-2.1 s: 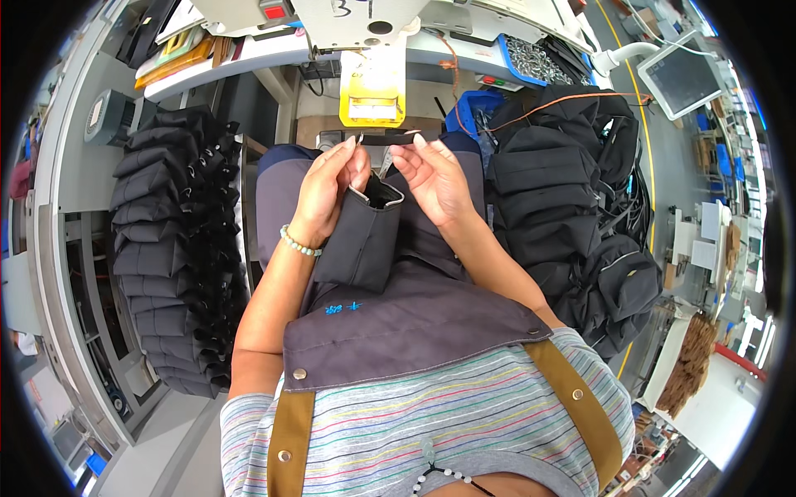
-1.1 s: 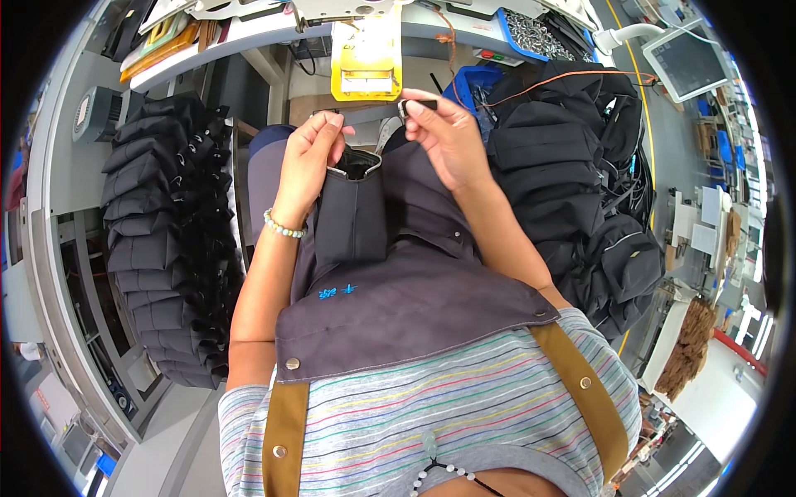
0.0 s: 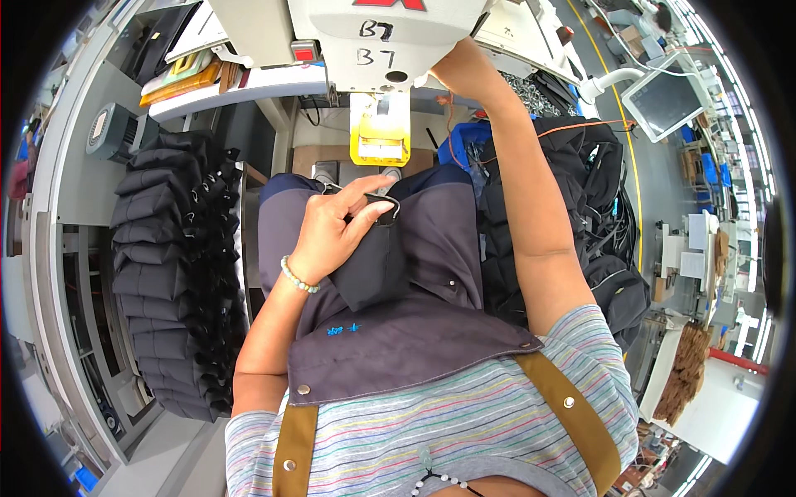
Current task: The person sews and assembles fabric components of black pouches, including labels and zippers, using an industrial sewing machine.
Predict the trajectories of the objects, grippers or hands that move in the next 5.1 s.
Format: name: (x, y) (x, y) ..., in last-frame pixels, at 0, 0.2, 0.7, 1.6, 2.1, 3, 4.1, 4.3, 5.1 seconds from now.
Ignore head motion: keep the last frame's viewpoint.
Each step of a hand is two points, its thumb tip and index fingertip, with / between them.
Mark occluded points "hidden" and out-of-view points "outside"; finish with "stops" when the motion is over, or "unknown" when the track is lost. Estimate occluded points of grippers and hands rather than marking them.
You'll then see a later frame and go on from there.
small black fabric pouch: (371, 261) (373, 252) (381, 235) (366, 235) (368, 252) (421, 260) (381, 227) (382, 207) (380, 165)
left hand: (384, 206)/(386, 184) (382, 191)/(380, 154) (371, 178)/(370, 147) (362, 178)/(372, 146) (351, 178)/(365, 170) (394, 263)/(414, 258) (355, 185)/(348, 190) (351, 160)/(343, 166) (350, 115)/(350, 112)
right hand: (410, 57)/(402, 46) (418, 73)/(397, 57) (409, 88)/(400, 68) (410, 136)/(393, 119) (404, 195)/(379, 168) (376, 198)/(397, 211) (409, 181)/(416, 192) (408, 159)/(414, 171) (410, 110)/(405, 122)

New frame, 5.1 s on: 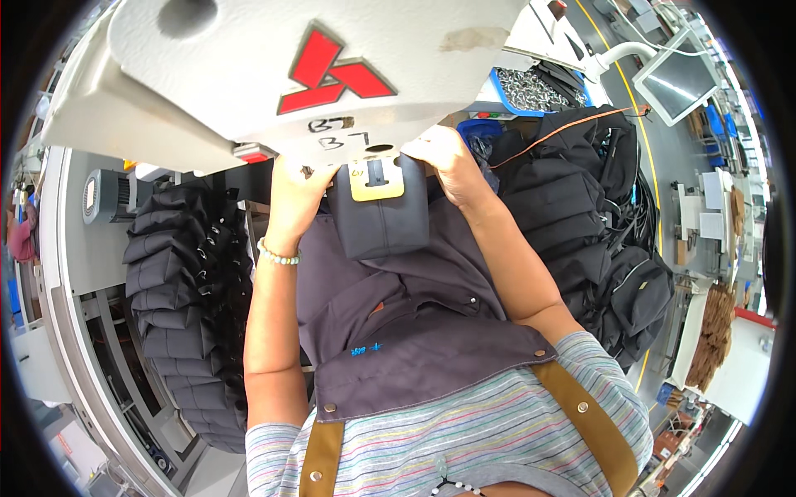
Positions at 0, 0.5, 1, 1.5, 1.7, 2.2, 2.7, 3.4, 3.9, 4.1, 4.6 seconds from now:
left hand: (339, 162)/(338, 156) (330, 164)/(328, 173) (332, 169)/(328, 157) (327, 164)/(322, 172) (329, 166)/(321, 175) (333, 159)/(327, 159) (337, 156)/(334, 141) (373, 213)/(337, 164) (304, 186)/(312, 162) (337, 204)/(352, 195) (199, 256)/(294, 216)
right hand: (405, 146)/(402, 159) (404, 145)/(402, 157) (411, 143)/(403, 154) (408, 143)/(400, 154) (408, 143)/(400, 154) (402, 140)/(396, 154) (406, 144)/(398, 154) (389, 211)/(399, 135) (424, 145)/(403, 131) (392, 183)/(381, 185) (415, 251)/(400, 211)

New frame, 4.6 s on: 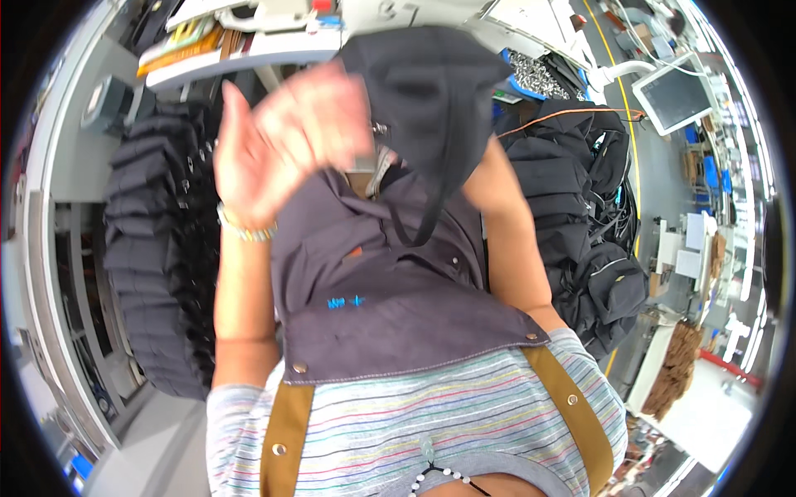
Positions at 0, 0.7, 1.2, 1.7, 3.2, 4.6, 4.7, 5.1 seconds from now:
small black fabric pouch: hidden hidden hidden hidden (389, 122) (405, 123) stops
black zippered bag with strap: (425, 99) (423, 74) (427, 75) (421, 69) hidden hidden hidden hidden
left hand: (228, 85)/(334, 70) (333, 101)/(339, 59) (336, 97)/(331, 45) (370, 83)/(330, 51) (384, 140)/(356, 87) (399, 138)/(398, 99) stops
right hand: (422, 155)/(414, 119) (496, 99)/(462, 70) (485, 101)/(453, 70) (478, 90)/(448, 61) (416, 135)/(430, 88) (418, 95)/(421, 84) (420, 92)/(423, 81) (409, 64)/(414, 68)

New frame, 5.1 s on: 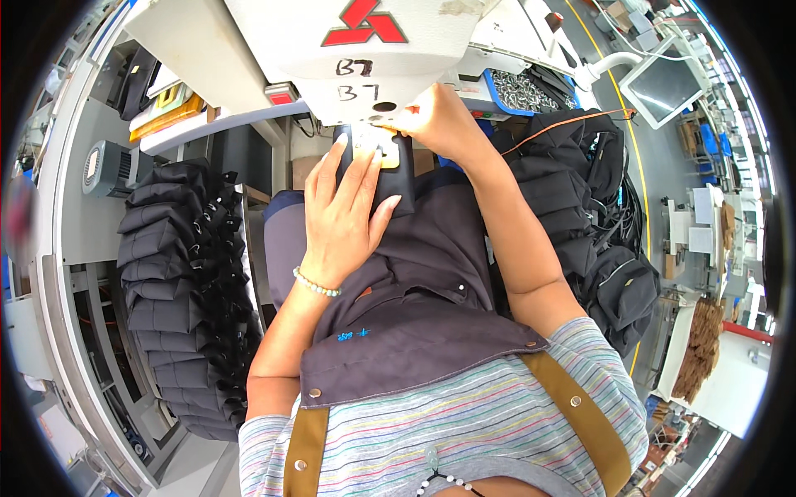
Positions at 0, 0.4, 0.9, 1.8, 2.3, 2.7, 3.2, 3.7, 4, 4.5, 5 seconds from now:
small black fabric pouch: (391, 180) (397, 176) (400, 180) (399, 181) (400, 178) (382, 166) (370, 160) (372, 180) (377, 180) stops
left hand: (392, 199)/(374, 155) (399, 193)/(387, 151) (387, 189)/(382, 158) (384, 186)/(384, 155) (387, 195)/(384, 161) (372, 174)/(367, 149) (308, 157)/(314, 144) (339, 166)/(319, 141) (365, 180)/(337, 144) (357, 184)/(336, 145) (355, 177)/(335, 148)
right hand: (384, 117)/(390, 118) (382, 117)/(387, 116) (386, 115)/(396, 113) (390, 133)/(402, 129) (393, 124)/(415, 134) (392, 110)/(390, 107) (390, 102)/(382, 98) (405, 111)/(404, 105) (391, 129)/(400, 123) stops

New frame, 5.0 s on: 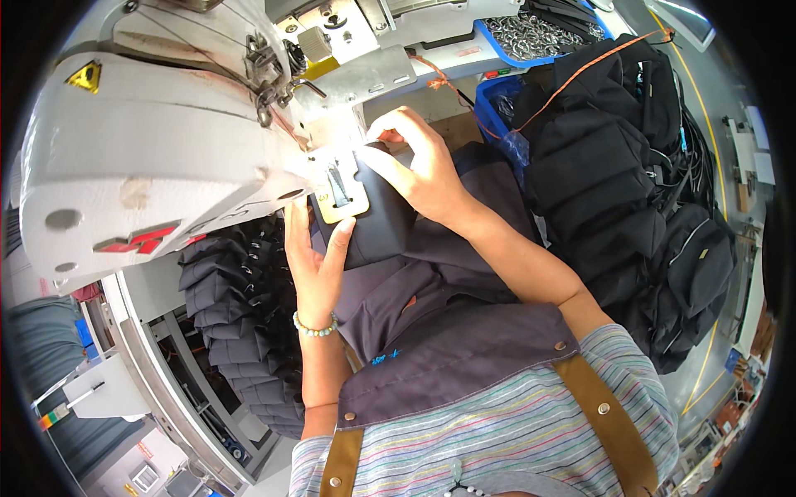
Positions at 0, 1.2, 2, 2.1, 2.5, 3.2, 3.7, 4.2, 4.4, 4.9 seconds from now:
small black fabric pouch: (367, 220) (368, 218) (361, 221) (359, 224) (373, 209) (380, 205) (370, 217) (385, 205) (383, 202) (363, 219)
left hand: (347, 218)/(318, 192) (353, 214)/(323, 184) (358, 219)/(315, 184) (351, 222)/(311, 193) (381, 238)/(362, 206) (369, 226)/(336, 191) (370, 227)/(346, 201) (380, 223)/(349, 200) (382, 222)/(353, 199) (369, 226)/(338, 195)
right hand: (370, 154)/(377, 139) (368, 152)/(376, 139) (376, 146)/(382, 133) (388, 143)/(390, 129) (362, 152)/(361, 144) (373, 130)/(383, 138) (395, 102)/(391, 104) (369, 142)/(380, 150) (369, 136)/(380, 148) (370, 145)/(363, 143)

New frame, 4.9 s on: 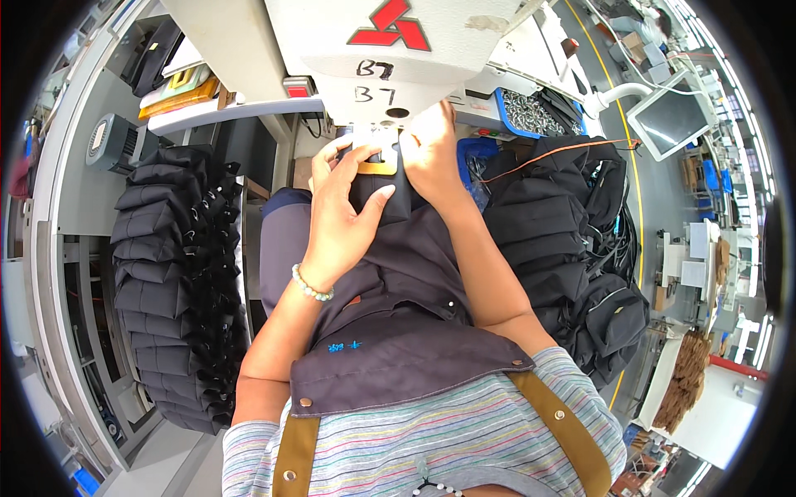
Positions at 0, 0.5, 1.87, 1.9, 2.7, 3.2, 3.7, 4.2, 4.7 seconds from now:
small black fabric pouch: (379, 184) (392, 192) (369, 163) (369, 163) (381, 169) (374, 173) (339, 283) (329, 263) (330, 259)
short black strap with metal ring: hidden hidden hidden hidden hidden (379, 147) (335, 255) (312, 239) (312, 234)
left hand: (385, 191)/(376, 153) (389, 207)/(397, 174) (433, 214)/(421, 170) (433, 213)/(422, 170) (344, 122)/(340, 108) (340, 114)/(342, 105) (313, 248)/(304, 254) (326, 256)/(310, 238) (316, 243)/(314, 228)
right hand: (409, 132)/(405, 128) (402, 133)/(400, 126) (405, 118)/(402, 112) (406, 116)/(403, 111) (417, 118)/(411, 118) (409, 116)/(408, 114) (384, 220)/(383, 214) (424, 118)/(418, 104) (390, 224)/(386, 233)

